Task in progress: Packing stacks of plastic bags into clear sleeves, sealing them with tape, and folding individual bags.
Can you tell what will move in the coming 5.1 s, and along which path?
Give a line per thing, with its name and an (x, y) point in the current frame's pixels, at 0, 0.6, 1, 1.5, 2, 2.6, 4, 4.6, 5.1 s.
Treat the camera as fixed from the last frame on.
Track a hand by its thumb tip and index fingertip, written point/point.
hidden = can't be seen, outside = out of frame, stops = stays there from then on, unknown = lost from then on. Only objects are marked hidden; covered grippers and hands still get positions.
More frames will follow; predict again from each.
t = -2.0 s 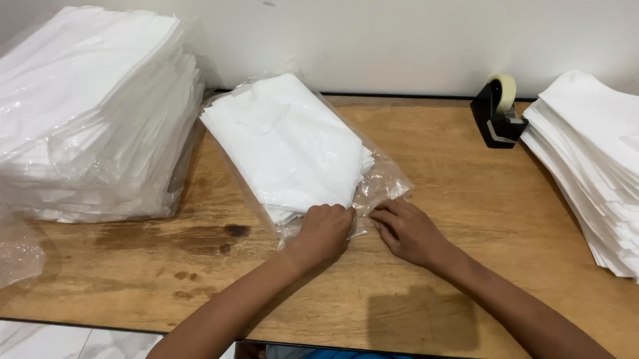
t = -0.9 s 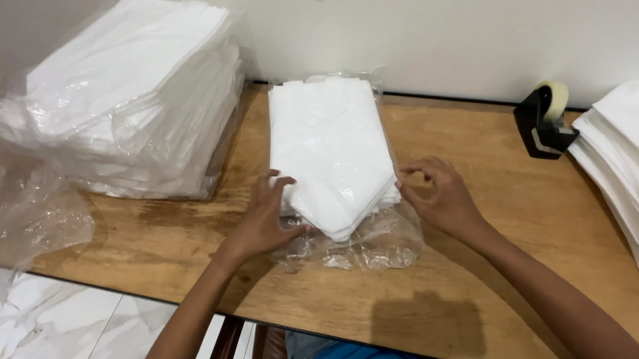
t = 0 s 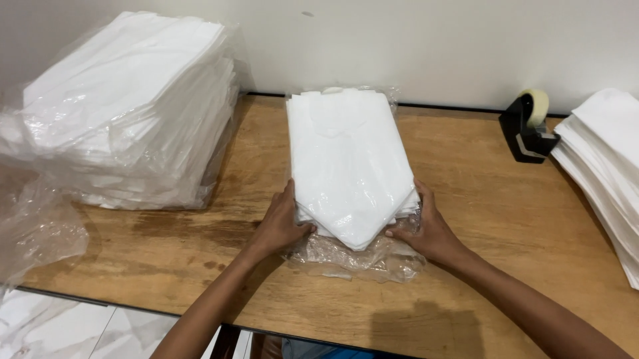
stack of white bags in a clear sleeve: (350, 172) (401, 172) (398, 169) (396, 169) (397, 165) (394, 163) (395, 165) stops
left hand: (317, 231)/(292, 181) (353, 228)/(332, 171) (387, 252)/(398, 243) (376, 259)/(377, 255) (389, 266)/(386, 231) (391, 259)/(385, 231) (386, 271)/(389, 249) (384, 257)/(382, 246) (359, 243)/(359, 238)
right hand: (384, 234)/(414, 179) (431, 247)/(467, 190) (414, 255)/(417, 228) (404, 270)/(404, 265) (390, 275)/(394, 235) (394, 270)/(401, 231) (420, 256)/(421, 253) (428, 238)/(427, 236) (439, 236)/(443, 237)

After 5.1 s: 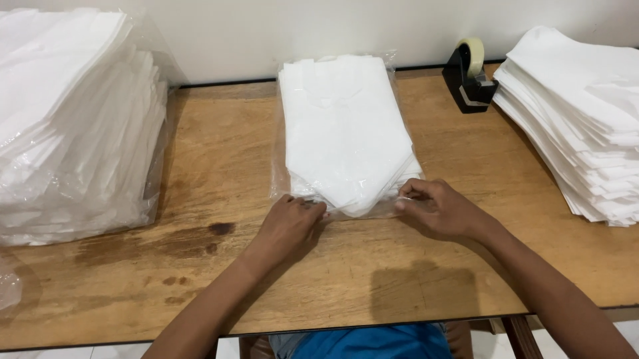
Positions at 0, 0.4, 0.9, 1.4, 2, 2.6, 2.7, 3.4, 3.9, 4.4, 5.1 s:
black tape dispenser: (469, 78) (469, 78) (469, 78) (469, 78) (469, 78) (469, 78) (469, 78) (475, 73) (465, 86) (444, 124) (440, 128)
left hand: (320, 225)/(320, 220) (321, 217)/(307, 217) (301, 199)/(302, 201) (300, 180)/(288, 200) (300, 185)/(284, 177) (381, 219)/(390, 202) (386, 210)/(395, 187) (391, 206)/(395, 183) stops
right hand: (395, 203)/(399, 203) (407, 198)/(405, 207) (405, 198)/(403, 185) (403, 181)/(407, 173) (404, 171)/(419, 164) (402, 174)/(397, 165) (402, 173)/(400, 165) (460, 97)/(497, 76) (453, 107)/(486, 98) (433, 154)/(467, 140) (452, 132)/(453, 136)

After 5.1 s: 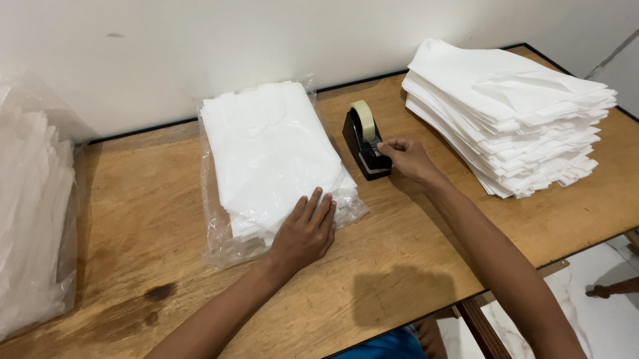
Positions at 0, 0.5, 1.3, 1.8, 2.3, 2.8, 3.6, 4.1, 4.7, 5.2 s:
right hand: (376, 144)/(379, 147) (382, 145)/(380, 144) (383, 148)/(382, 142) (382, 165)/(383, 144) (376, 164)/(390, 155) (375, 138)/(383, 135) (377, 139)/(373, 131) (382, 143)/(386, 136) (382, 146)/(387, 146) (387, 153)/(396, 150)

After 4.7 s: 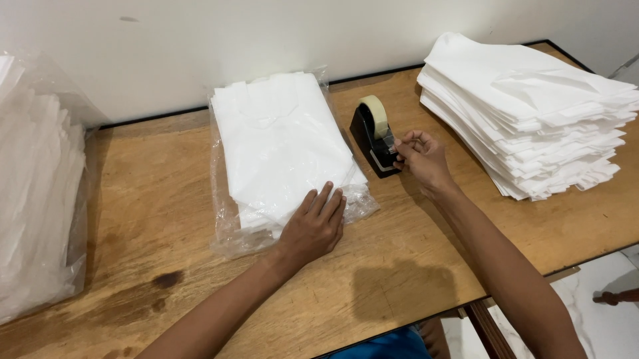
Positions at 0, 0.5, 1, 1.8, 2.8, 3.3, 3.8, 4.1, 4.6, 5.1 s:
right hand: (397, 141)/(402, 141) (402, 149)/(412, 146) (394, 155)/(411, 153) (402, 162)/(421, 154) (348, 186)/(348, 187) (344, 181)/(347, 182) (344, 180)/(340, 179) (347, 184)/(336, 173) (347, 195)/(336, 182) (362, 167)/(362, 171)

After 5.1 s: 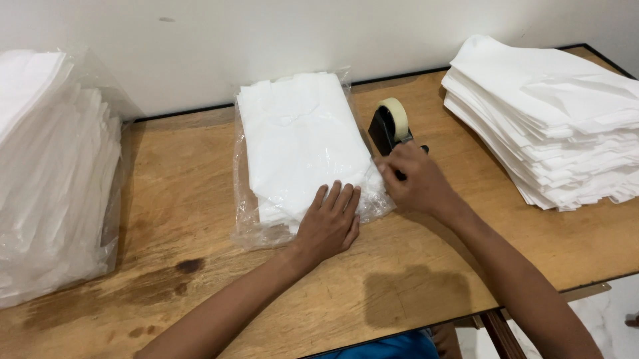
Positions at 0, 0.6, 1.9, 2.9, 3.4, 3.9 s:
right hand: (381, 168)/(380, 171) (417, 141)/(413, 149) (419, 141)/(418, 144) (420, 134)/(413, 135) (418, 138)/(415, 139) (419, 147)/(418, 146)

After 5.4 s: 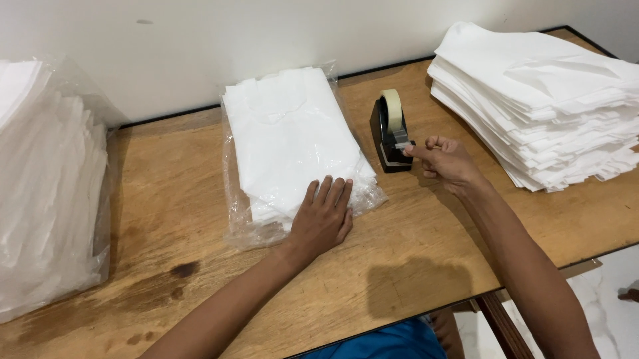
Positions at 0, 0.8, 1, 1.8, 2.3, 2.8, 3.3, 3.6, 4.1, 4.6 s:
stack of white bags in a clear sleeve: (297, 151) (295, 151) (295, 150) (296, 151) (291, 155) (286, 154) stops
left hand: (350, 212)/(351, 183) (350, 213)/(350, 184) (350, 212)/(351, 184) (350, 212)/(351, 184) (346, 217)/(349, 182) (264, 240)/(254, 227) (252, 216)/(254, 225) (248, 213)/(252, 219) (242, 215)/(251, 220) (250, 220)/(244, 218)
right hand: (403, 148)/(427, 148) (404, 156)/(424, 153) (403, 154)/(424, 154) (415, 163)/(429, 152) (360, 180)/(367, 168) (292, 214)/(292, 196) (256, 222)/(253, 217) (256, 209)/(252, 210) (250, 214)/(244, 214) (253, 209)/(257, 199)

